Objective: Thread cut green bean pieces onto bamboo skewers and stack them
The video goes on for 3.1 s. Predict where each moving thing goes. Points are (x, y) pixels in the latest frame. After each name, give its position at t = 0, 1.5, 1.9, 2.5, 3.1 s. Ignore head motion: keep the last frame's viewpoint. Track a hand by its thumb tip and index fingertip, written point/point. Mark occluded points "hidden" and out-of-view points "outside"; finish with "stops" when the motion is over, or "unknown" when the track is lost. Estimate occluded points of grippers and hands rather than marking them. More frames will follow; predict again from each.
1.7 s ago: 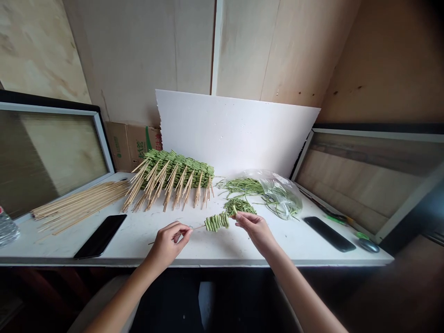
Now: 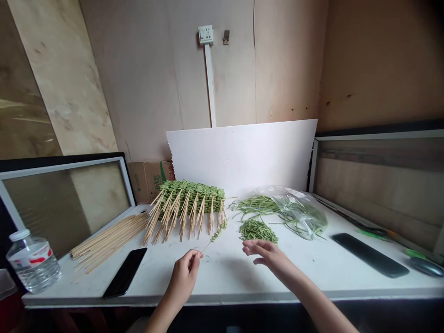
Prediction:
left hand: (200, 254)/(202, 259) (168, 189)/(164, 188) (165, 190)/(162, 186) unknown

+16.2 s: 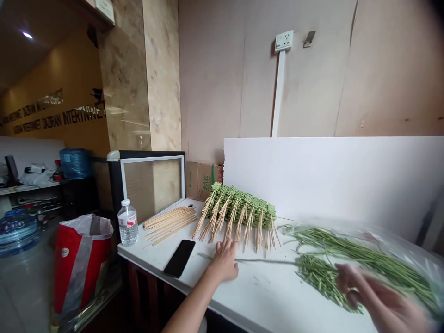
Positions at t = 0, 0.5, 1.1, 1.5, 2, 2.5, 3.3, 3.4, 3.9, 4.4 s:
long green bean: (267, 261) (260, 288) (249, 280) (249, 283) (248, 283) (246, 280) (248, 281) (248, 280) (248, 275) (246, 272)
left hand: (237, 260)/(243, 246) (336, 319)/(340, 314) (299, 295)/(304, 308) (311, 313)/(314, 318) (305, 322)/outside (297, 302)/(302, 300) (299, 322)/outside (298, 324)/outside (301, 310)/(308, 324) (301, 308)/(304, 309)
right hand: (342, 275)/(338, 289) (326, 302)/(323, 307) (324, 310)/(323, 305) (317, 316)/(314, 316) (316, 321)/(313, 329) (321, 303)/(316, 300) (308, 319)/(309, 330) (309, 324)/(310, 332) (318, 306)/(311, 306) (319, 310)/(320, 309)

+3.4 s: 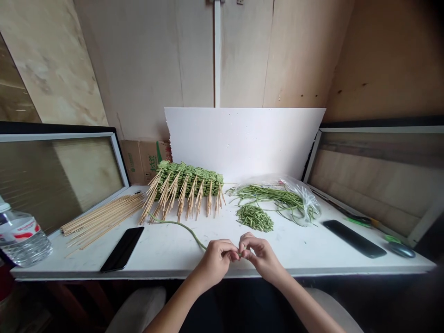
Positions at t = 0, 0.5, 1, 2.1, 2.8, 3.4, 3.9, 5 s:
long green bean: (196, 239) (195, 235) (194, 233) (194, 233) (193, 232) (193, 234) (188, 233) (188, 240)
left hand: (234, 253)/(242, 263) (235, 243)/(241, 250) (236, 242)/(239, 242) (238, 248)/(240, 256) (234, 244)/(236, 236) (233, 247)/(238, 252) (233, 245)/(238, 253) (232, 246)/(237, 248)
right hand: (239, 250)/(241, 255) (246, 236)/(243, 238) (249, 238)/(250, 237) (242, 241)/(242, 245) (250, 233)/(246, 236) (238, 247)/(236, 250) (248, 235)/(246, 234) (237, 247)/(236, 246)

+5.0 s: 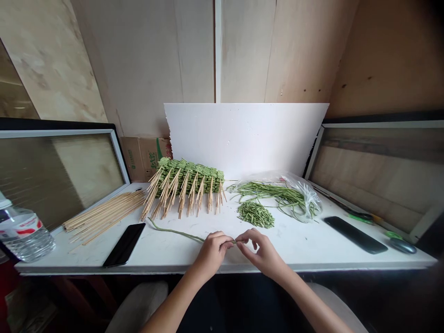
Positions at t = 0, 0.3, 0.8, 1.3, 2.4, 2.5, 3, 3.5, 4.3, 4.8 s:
long green bean: (189, 236) (187, 238) (187, 239) (186, 240) (180, 245) (181, 244) (182, 246) (183, 249) stops
left hand: (233, 241)/(238, 244) (234, 244)/(239, 251) (230, 236)/(237, 237) (231, 241)/(233, 233) (232, 243)/(236, 253) (232, 238)/(237, 246) (229, 239)/(237, 235) (231, 240)/(234, 240) (232, 249)/(238, 260) (232, 236)/(239, 240)
right hand: (237, 242)/(236, 241) (236, 243)/(238, 249) (258, 226)/(255, 226) (252, 227)/(251, 230) (240, 239)/(240, 244) (247, 230)/(247, 234) (260, 221)/(257, 230) (238, 240)/(236, 239) (238, 249)/(240, 254) (251, 228)/(251, 231)

